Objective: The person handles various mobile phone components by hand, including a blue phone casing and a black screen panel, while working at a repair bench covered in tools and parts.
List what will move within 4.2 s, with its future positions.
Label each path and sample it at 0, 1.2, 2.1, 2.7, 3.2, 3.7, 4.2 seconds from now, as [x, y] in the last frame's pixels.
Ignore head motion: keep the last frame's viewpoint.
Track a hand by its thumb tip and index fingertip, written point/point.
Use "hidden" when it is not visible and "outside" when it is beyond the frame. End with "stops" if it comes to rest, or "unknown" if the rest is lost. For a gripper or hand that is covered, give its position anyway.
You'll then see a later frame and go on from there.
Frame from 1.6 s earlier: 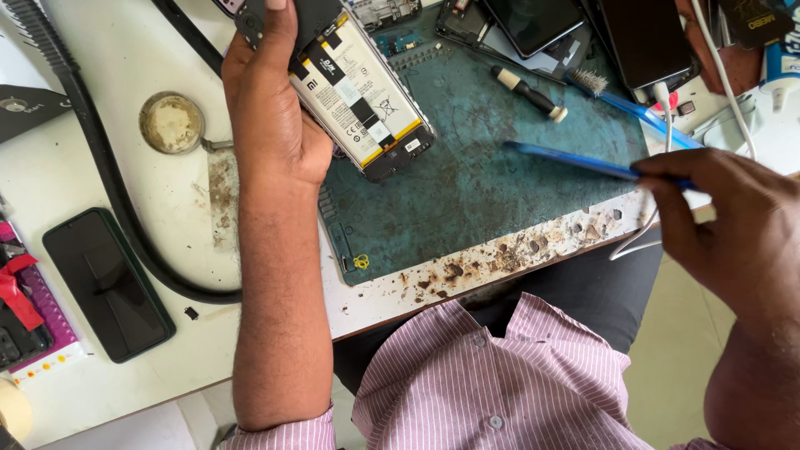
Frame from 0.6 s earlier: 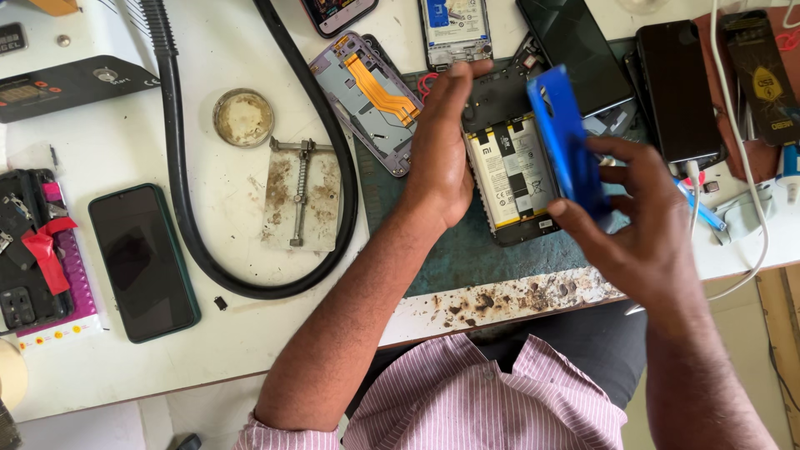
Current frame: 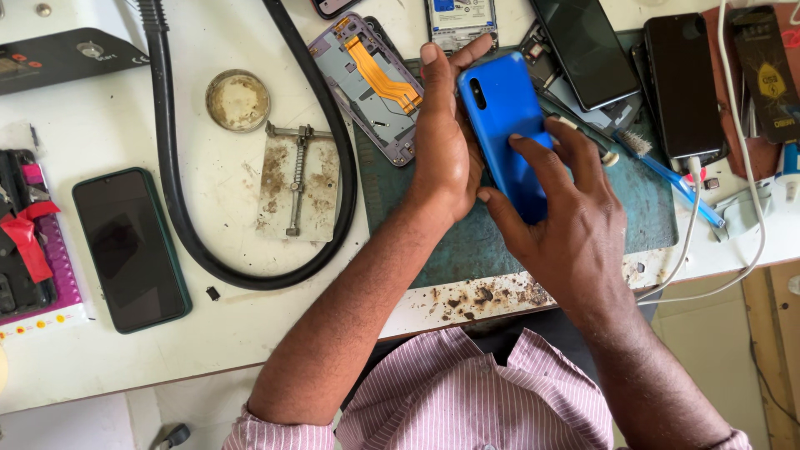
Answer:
Xiaomi smartphone: [506, 140] [572, 123] [559, 160] [545, 154] [581, 152] [609, 130] [606, 147]
blue phone back cover: [512, 138] [582, 118] [570, 145] [562, 131] [594, 128] [612, 101] [613, 145]
left hand: [419, 58]/[491, 41] [519, 87]/[542, 50] [537, 119]/[551, 103] [541, 124]/[562, 93] [563, 146]/[570, 108] [569, 138]/[571, 92] [555, 149]/[566, 131]
right hand: [483, 196]/[519, 141] [617, 183]/[618, 145] [561, 172]/[586, 140] [565, 147]/[579, 125] [606, 141]/[640, 110] [653, 130]/[695, 120] [615, 143]/[662, 118]

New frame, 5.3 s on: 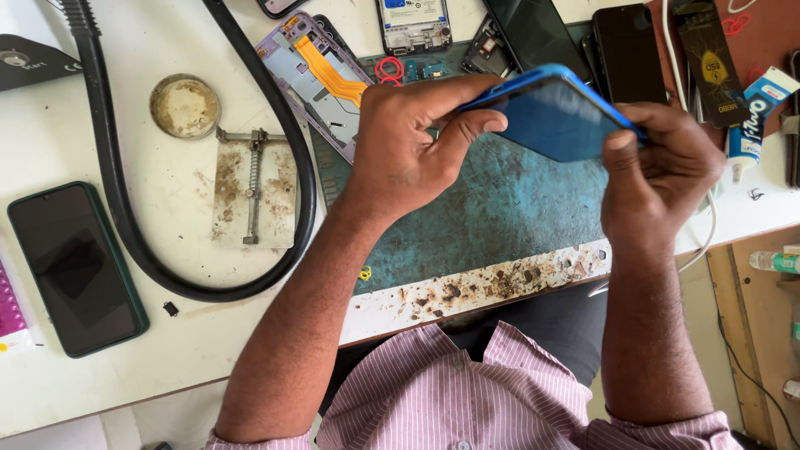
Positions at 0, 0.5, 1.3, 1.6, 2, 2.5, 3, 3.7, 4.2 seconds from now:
Xiaomi smartphone: [552, 116] [536, 135] [452, 132] [443, 55] [433, 31] [442, 36] stops
blue phone back cover: [552, 87] [544, 142] hidden hidden hidden hidden hidden hidden hidden
left hand: [501, 118]/[500, 86] [500, 138]/[525, 115] [465, 74]/[401, 4] [361, 7]/outside [359, 14]/outside [372, 19]/outside [378, 23]/[399, 2] stops
right hand: [616, 128]/[623, 119] [554, 132]/[568, 121] [561, 95]/[431, 132] [513, 13]/[404, 74] outside/[400, 46] [504, 6]/[403, 53] outside/[408, 45] outside/[410, 54] outside/[410, 54]

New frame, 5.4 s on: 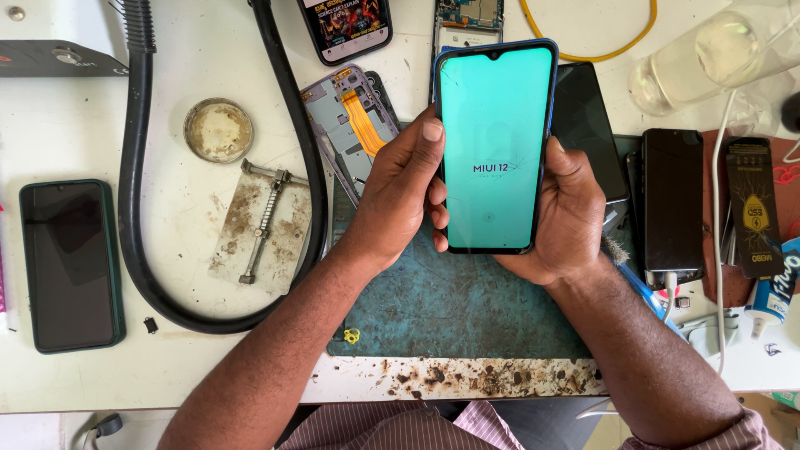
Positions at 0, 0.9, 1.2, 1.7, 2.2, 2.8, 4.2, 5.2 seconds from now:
Xiaomi smartphone: [494, 148] [493, 149] [492, 149] [484, 151] [482, 152] [480, 153] [473, 152] [484, 157]
left hand: [434, 126]/[455, 96] [433, 125]/[456, 95] [483, 187]/[464, 91] [478, 170]/[466, 106] [491, 184]/[465, 102] [489, 191]/[466, 115] [464, 165]/[469, 117] [472, 191]/[478, 118]
right hand: [564, 131]/[456, 157] [560, 132]/[453, 151] [552, 136]/[486, 135] [543, 143]/[473, 144] [542, 143]/[479, 139] [540, 145]/[474, 144] [536, 140]/[482, 152] [501, 181]/[478, 167]

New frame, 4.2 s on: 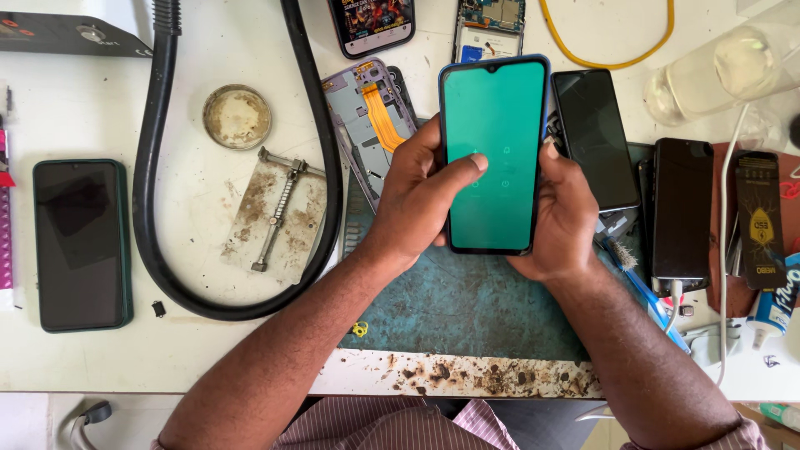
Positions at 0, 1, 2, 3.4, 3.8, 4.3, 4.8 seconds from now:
Xiaomi smartphone: [492, 155] [502, 160] [500, 175] [498, 183] [496, 182] [510, 183] [534, 165]
left hand: [485, 166]/[491, 121] [491, 193]/[501, 121] [493, 172]/[503, 133] [492, 194]/[512, 138] [484, 200]/[505, 140] [493, 164]/[497, 107] [503, 166]/[523, 118]
right hand: [554, 148]/[500, 156] [517, 186]/[494, 171] [518, 166]/[488, 174] [512, 181]/[487, 181] [507, 210]/[484, 188] [574, 149]/[494, 163] [602, 146]/[514, 140]

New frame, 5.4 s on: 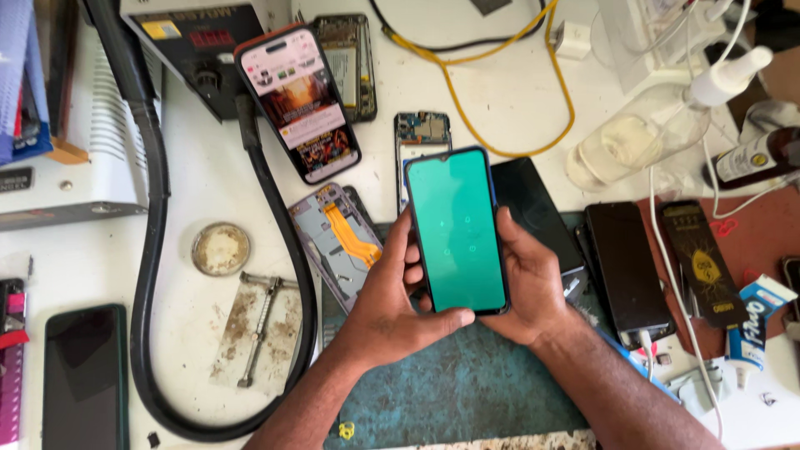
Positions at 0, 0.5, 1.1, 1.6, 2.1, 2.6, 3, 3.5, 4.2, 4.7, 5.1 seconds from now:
Xiaomi smartphone: [458, 233] [455, 228] [456, 231] [459, 229] [463, 208] [523, 152] [539, 136] [506, 125] stops
black Samsung phone with open back: [535, 212] [535, 212] [535, 212] [535, 212] [535, 212] [535, 212] [535, 212] [535, 212] [522, 219] [510, 219] [445, 246]
left hand: [465, 314]/[416, 197] [463, 308]/[414, 201] [454, 288]/[425, 201] [428, 256]/[426, 201] [387, 225]/[394, 196] [402, 234]/[424, 216] [404, 237]/[435, 230] [405, 240]/[437, 237] [406, 239]/[436, 237] [419, 247]/[425, 225] [415, 258]/[418, 246]
right hand: [507, 207]/[433, 228] [502, 208]/[432, 228] [500, 213]/[436, 229] [506, 213]/[435, 231] [479, 239]/[463, 210] [525, 184]/[524, 154] [546, 166]/[538, 152] [588, 156]/[523, 149] [497, 239]/[548, 177] [528, 208]/[488, 202] [475, 261]/[438, 233]

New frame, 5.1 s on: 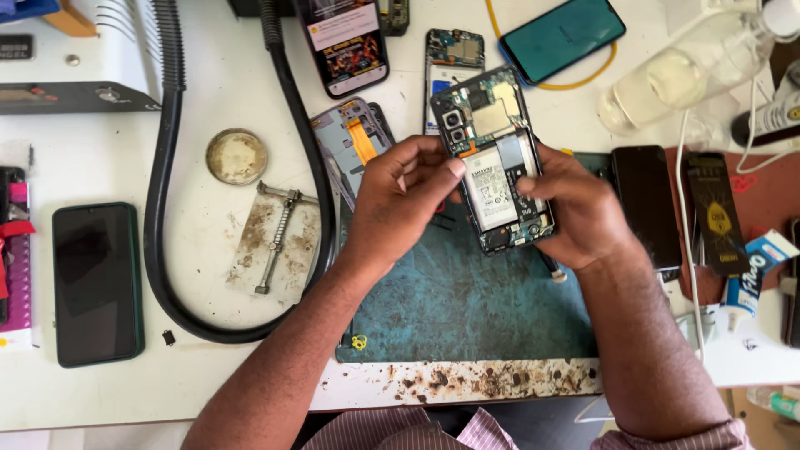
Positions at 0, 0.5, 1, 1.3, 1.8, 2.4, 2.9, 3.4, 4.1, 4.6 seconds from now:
black Samsung phone with open back: [494, 160] [477, 157] [470, 165] [470, 164] [471, 167] [478, 162] [475, 164] [470, 169] [476, 169] [490, 162]
left hand: [457, 170]/[460, 160] [446, 164]/[428, 143] [457, 164]/[447, 151] [456, 164]/[446, 154] [455, 167]/[445, 159] [446, 169]/[438, 163] [448, 162]/[428, 131] [446, 165]/[431, 136] [447, 165]/[428, 144] [476, 177]/[436, 107]
right hand: [523, 180]/[483, 149] [492, 194]/[477, 163] [478, 202]/[470, 173] [479, 200]/[471, 175] [480, 204]/[473, 189] [483, 203]/[471, 175] [481, 205]/[470, 181] [475, 210]/[467, 186] [505, 185]/[464, 162] [514, 173]/[474, 139]

